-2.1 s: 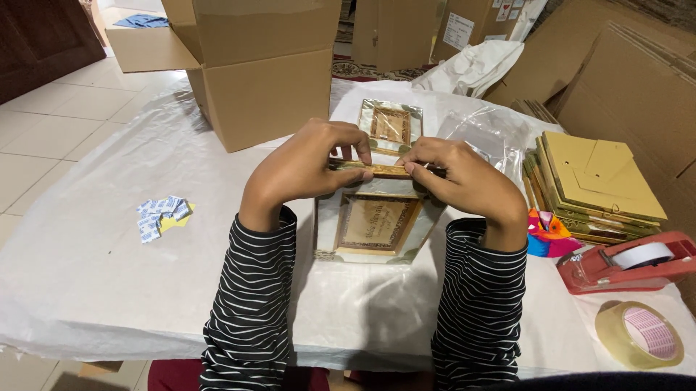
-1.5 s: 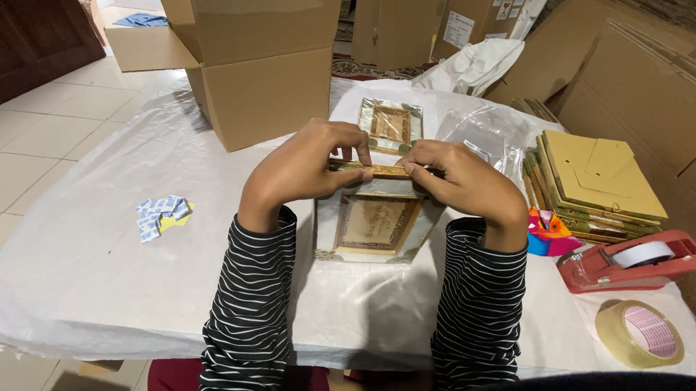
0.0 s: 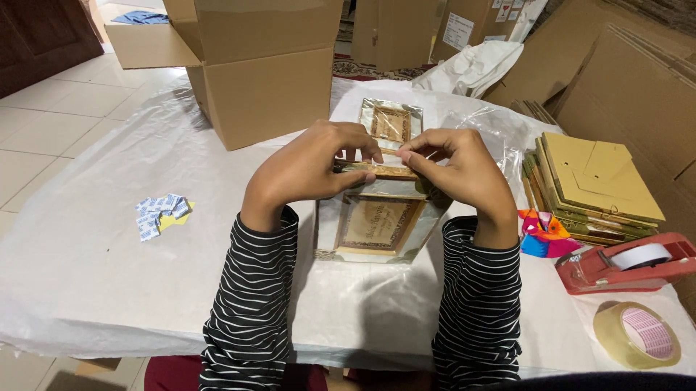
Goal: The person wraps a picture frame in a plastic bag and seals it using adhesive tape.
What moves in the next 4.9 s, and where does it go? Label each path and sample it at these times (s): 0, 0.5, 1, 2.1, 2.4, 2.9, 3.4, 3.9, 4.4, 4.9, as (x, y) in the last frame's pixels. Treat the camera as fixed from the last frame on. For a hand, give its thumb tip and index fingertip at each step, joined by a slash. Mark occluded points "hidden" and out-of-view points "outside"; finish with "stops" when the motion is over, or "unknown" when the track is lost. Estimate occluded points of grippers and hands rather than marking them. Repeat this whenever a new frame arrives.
gold picture frame in clear plastic bag: (375, 218) (376, 218) (375, 218) (376, 224) (376, 223) (376, 224) (379, 224) (384, 212) (379, 205) (379, 205)
left hand: (371, 176)/(372, 165) (373, 178)/(371, 169) (372, 180)/(374, 174) (375, 196)/(374, 190) (374, 195)/(374, 189) (376, 199)/(373, 191) (375, 204)/(378, 197) (377, 185)/(387, 167) (370, 166)/(384, 153) (371, 168)/(384, 157)
right hand: (407, 160)/(401, 155) (407, 165)/(401, 153) (409, 158)/(408, 144) (405, 176)/(386, 179) (405, 176)/(384, 180) (390, 178)/(389, 174) (428, 145)/(447, 119) (482, 115)/(498, 111) (484, 121)/(491, 112) (465, 135)/(476, 121)

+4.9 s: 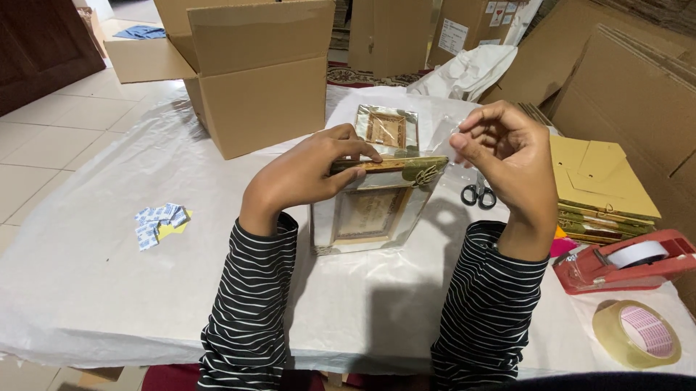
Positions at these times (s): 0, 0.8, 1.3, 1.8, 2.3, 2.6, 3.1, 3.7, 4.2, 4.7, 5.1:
left hand: (361, 173)/(375, 161) (377, 169)/(378, 162) (377, 165)/(377, 166) (377, 165)/(375, 161) (377, 165)/(377, 160) (376, 167)/(376, 162) (377, 167)/(375, 164) (384, 157)/(371, 165) stops
right hand: (452, 138)/(463, 125) (421, 147)/(415, 141) (415, 147)/(408, 141) (416, 144)/(411, 155) (427, 133)/(421, 139) (444, 135)/(442, 156) (449, 118)/(451, 154) (524, 121)/(485, 135) (498, 103)/(512, 75) (612, 171)/(586, 183) (662, 169)/(628, 179)

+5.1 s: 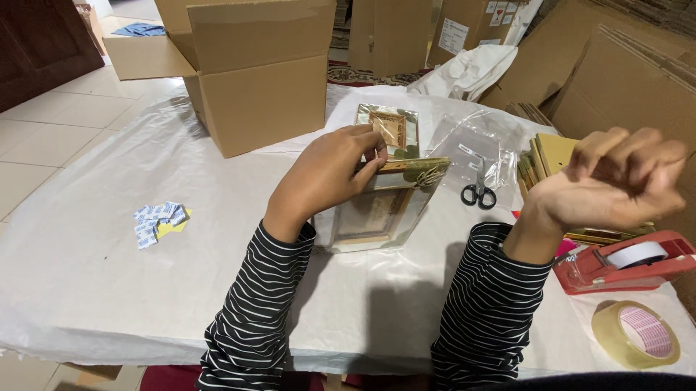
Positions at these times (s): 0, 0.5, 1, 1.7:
right hand: (664, 168)/(631, 178) (605, 137)/(584, 161) (625, 175)/(594, 188) (599, 116)/(606, 132)

